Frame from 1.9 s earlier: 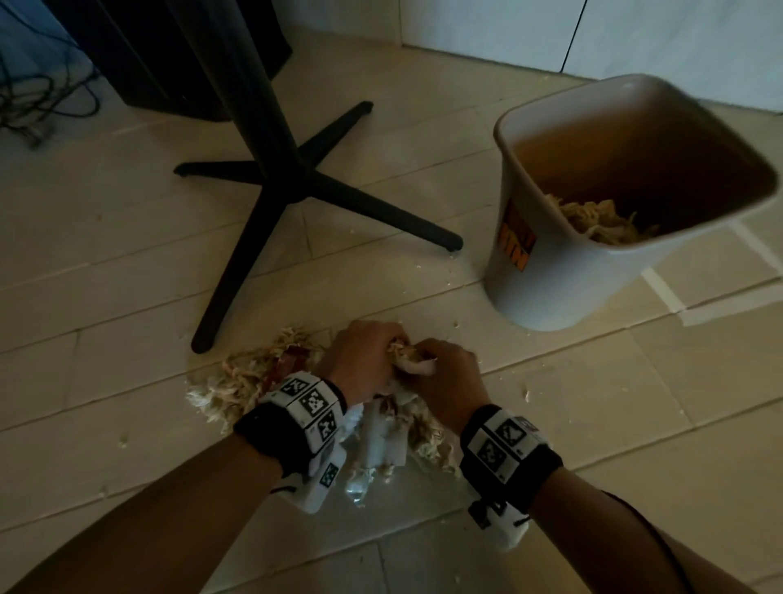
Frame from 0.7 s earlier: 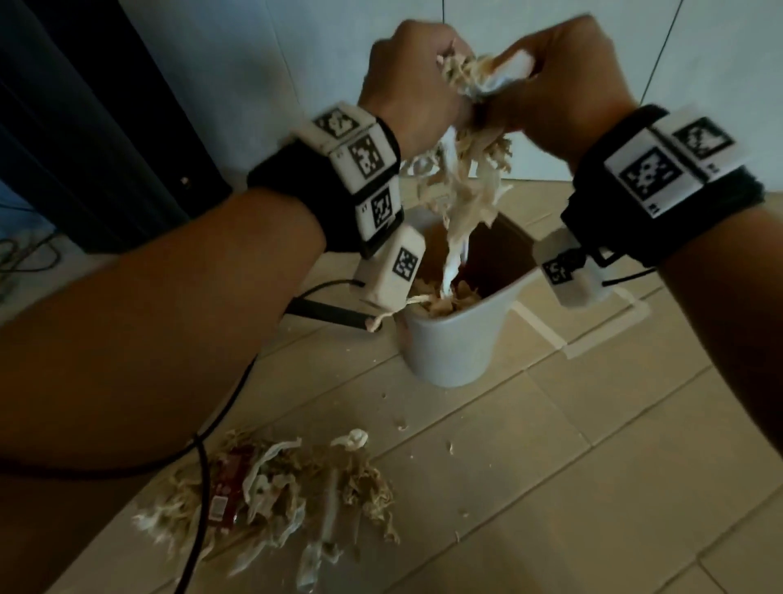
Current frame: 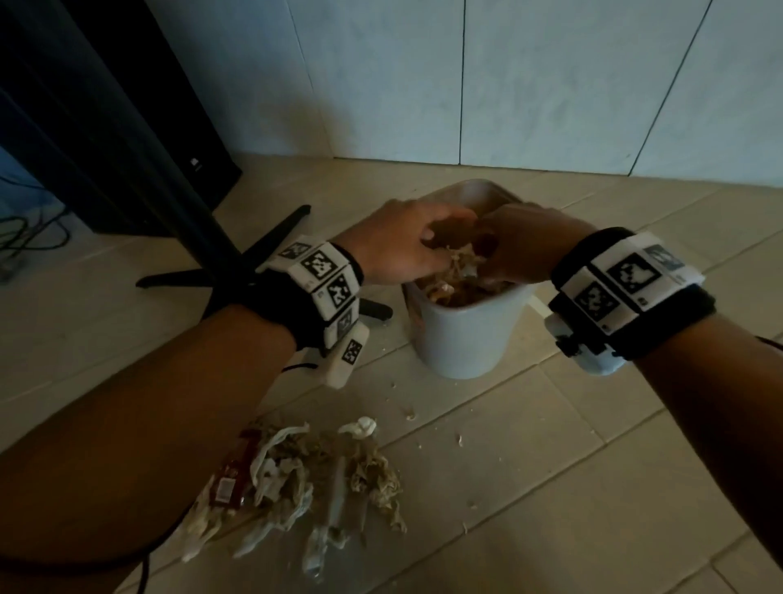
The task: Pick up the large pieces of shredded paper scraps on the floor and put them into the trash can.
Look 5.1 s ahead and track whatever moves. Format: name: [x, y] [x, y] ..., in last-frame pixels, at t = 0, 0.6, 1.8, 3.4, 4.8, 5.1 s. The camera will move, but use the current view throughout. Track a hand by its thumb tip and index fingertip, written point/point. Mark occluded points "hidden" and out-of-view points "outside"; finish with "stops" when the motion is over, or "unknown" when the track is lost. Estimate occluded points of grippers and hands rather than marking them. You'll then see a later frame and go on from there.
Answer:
bunch of paper shreds with red carton: [239, 484] [230, 471] [305, 408] [455, 232] [459, 267] [459, 267]
bunch of paper scraps with cardboard tube: [349, 484] [349, 484] [349, 484] [349, 484] [331, 480] [343, 472]
left hand: [457, 261]/[477, 217] [258, 459]/[251, 406] [323, 426]/[324, 390] [291, 462]/[308, 447] [334, 518]/[332, 452] [359, 497]/[349, 468]
right hand: [477, 274]/[470, 248] [339, 458]/[328, 401] [289, 402]/[286, 417] [426, 255]/[435, 222] [344, 490]/[342, 445] [351, 481]/[345, 444]

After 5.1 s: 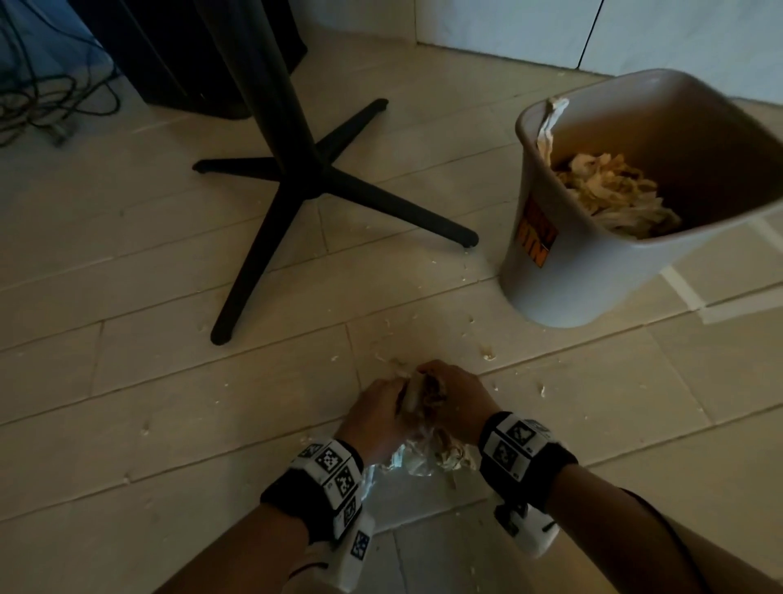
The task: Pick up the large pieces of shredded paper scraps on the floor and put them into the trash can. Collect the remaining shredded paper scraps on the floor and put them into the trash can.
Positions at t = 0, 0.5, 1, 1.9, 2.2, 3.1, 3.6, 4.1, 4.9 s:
bunch of paper scraps with cardboard tube: [420, 402] [444, 365] [482, 352] [496, 349] [512, 346] [662, 201] [694, 83] [625, 191] [625, 191]
left hand: [434, 429]/[420, 398] [442, 385]/[442, 357] [449, 364]/[457, 321] [467, 390]/[461, 381] [495, 391]/[469, 386] [433, 380]/[422, 383] [407, 396]/[399, 398] [389, 374]/[385, 361] [430, 339]/[426, 305]
right hand: [423, 411]/[417, 373] [418, 366]/[422, 352] [450, 358]/[452, 350] [470, 353]/[480, 347] [468, 349]/[472, 340] [572, 232]/[594, 206] [648, 115]/[662, 92] [615, 150]/[658, 77] [466, 350]/[465, 319]

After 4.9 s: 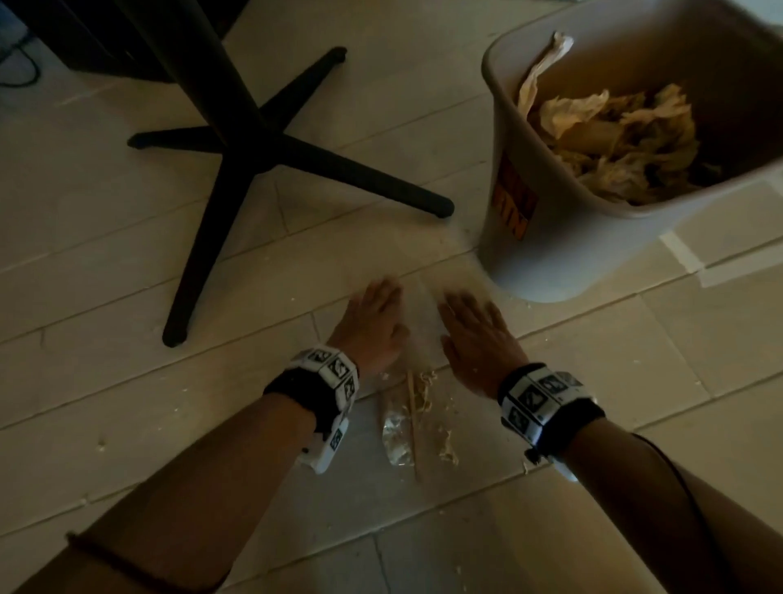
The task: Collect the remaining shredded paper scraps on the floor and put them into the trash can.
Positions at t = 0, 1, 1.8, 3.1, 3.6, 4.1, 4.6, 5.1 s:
small bunch of scraps with wooden stick: [412, 426] [423, 419] [415, 438] [426, 441] [418, 461] [418, 455] [571, 133] [641, 101]
left hand: [404, 324]/[399, 286] [411, 421]/[401, 378] [294, 381]/[283, 343] [417, 421]/[441, 382] [425, 464]/[433, 426] [434, 440]/[439, 431] [652, 93]/[677, 3] [728, 26]/outside
right hand: [444, 335]/[442, 299] [457, 428]/[452, 386] [520, 402]/[527, 362] [466, 412]/[458, 367] [433, 447]/[424, 433] [456, 441]/[452, 445] [686, 69]/[687, 66] outside

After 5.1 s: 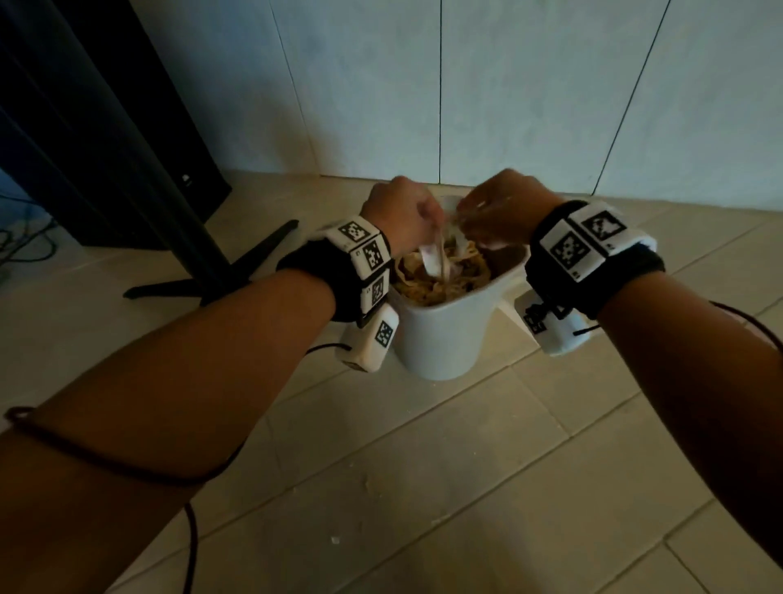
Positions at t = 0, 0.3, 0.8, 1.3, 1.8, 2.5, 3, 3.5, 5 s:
small bunch of scraps with wooden stick: [442, 254] [441, 275] stops
pinch of tiny paper crumbs: hidden hidden [321, 484] [321, 484] [321, 484] [321, 484] [373, 539] [387, 555] [386, 587]
left hand: [440, 230]/[445, 217] [384, 236]/[404, 218] [339, 451]/[349, 406] [335, 571]/[365, 491] [339, 570]/[342, 493] [349, 552]/[361, 495] [366, 533]/[377, 530] [376, 531]/[382, 514] [372, 589]/[381, 584]
right hand: [461, 222]/[459, 216] [463, 234]/[440, 215] [400, 416]/[390, 390] [401, 559]/[382, 512] [414, 542]/[403, 507] [435, 546]/[423, 499] [418, 531]/[401, 510] [439, 529]/[423, 510] outside

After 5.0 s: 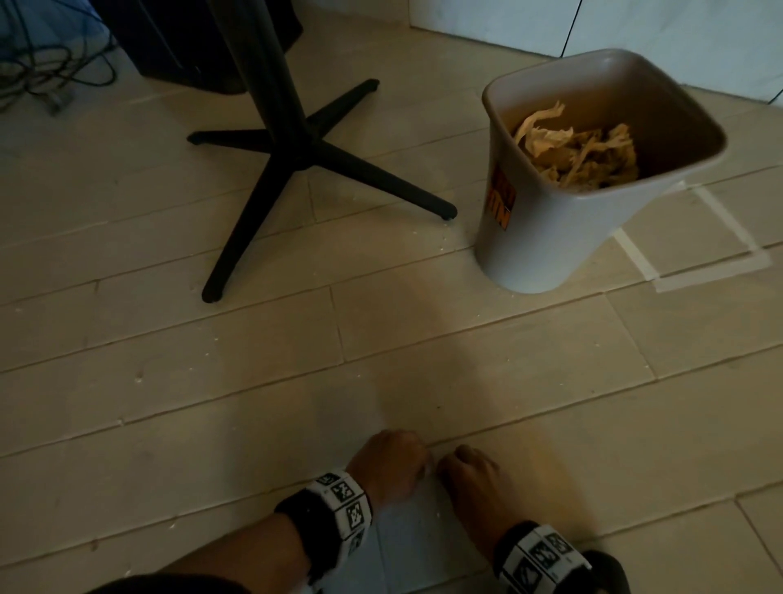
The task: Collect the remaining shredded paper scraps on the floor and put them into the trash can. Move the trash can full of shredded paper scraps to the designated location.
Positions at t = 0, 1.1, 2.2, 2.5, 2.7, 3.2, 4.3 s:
left hand: [422, 464]/[429, 462] [556, 122]/[579, 122] [382, 334]/[381, 296] unknown
right hand: [449, 512]/[445, 497] [645, 133]/[623, 105] [608, 167]/[607, 188] unknown

